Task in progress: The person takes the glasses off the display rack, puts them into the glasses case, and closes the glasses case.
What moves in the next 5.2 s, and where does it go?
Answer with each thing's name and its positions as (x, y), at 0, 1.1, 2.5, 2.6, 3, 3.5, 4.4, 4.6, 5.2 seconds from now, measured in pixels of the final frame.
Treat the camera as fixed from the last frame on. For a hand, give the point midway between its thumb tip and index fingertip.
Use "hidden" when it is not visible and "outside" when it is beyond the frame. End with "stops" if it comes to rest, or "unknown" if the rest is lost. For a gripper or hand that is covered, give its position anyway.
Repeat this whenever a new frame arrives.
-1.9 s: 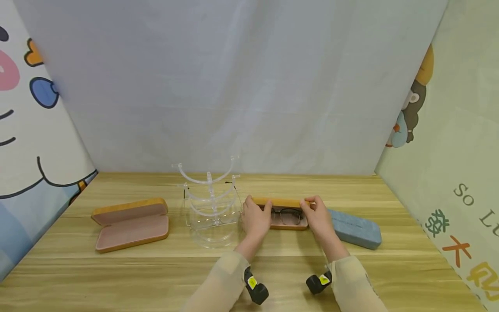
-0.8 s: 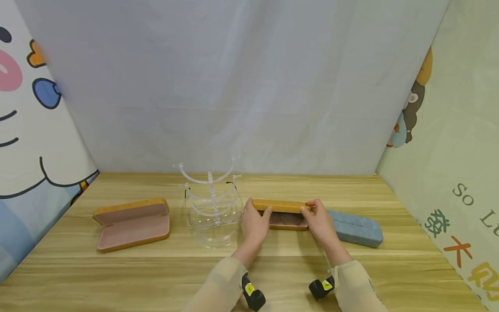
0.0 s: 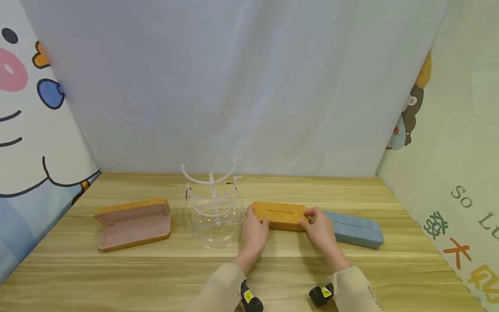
thin metal-framed glasses: (215, 217) (215, 217) (217, 217) (217, 217) (218, 216) (220, 215) (223, 214) (225, 213) (234, 211)
left hand: (256, 208) (239, 225) (193, 215) (193, 215) (195, 212) (197, 210) (198, 210) stops
right hand: (296, 213) (272, 206) (239, 205) (239, 205) (240, 204) (243, 203) (252, 200) (254, 199) (266, 195)

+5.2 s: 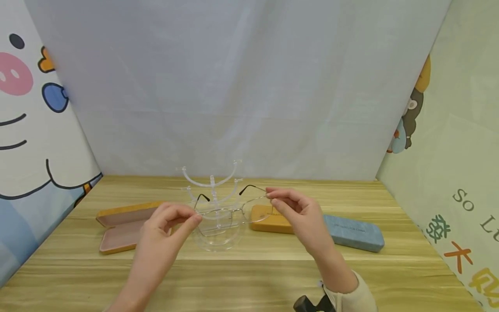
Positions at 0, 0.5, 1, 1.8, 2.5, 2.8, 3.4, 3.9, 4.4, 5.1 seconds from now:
thin metal-framed glasses: (234, 213) (239, 212) (240, 211) (239, 212) (229, 215) (220, 220) (193, 230) (177, 231) (164, 230) (148, 232)
left hand: (201, 213) (206, 209) (209, 205) (206, 205) (197, 211) (189, 218) (167, 221) (154, 219) (142, 220) (128, 222)
right hand: (266, 197) (269, 196) (269, 197) (265, 199) (257, 202) (246, 208) (222, 218) (207, 222) (195, 220) (180, 219)

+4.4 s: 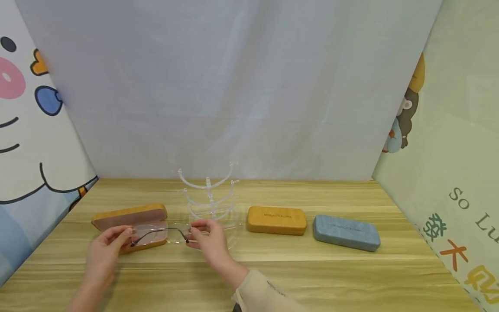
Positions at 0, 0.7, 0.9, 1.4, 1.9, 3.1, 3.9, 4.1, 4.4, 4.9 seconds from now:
thin metal-framed glasses: (160, 233) (144, 235) (141, 235) (137, 236) (133, 240) (133, 240) (133, 240) hidden hidden hidden
left hand: (138, 222) (123, 225) (120, 226) (110, 229) (106, 228) (104, 219) (105, 228) (108, 231) (112, 235) (113, 231)
right hand: (191, 223) (177, 222) (173, 221) (167, 220) (168, 218) (163, 212) (163, 219) (164, 222) (165, 226) (168, 228)

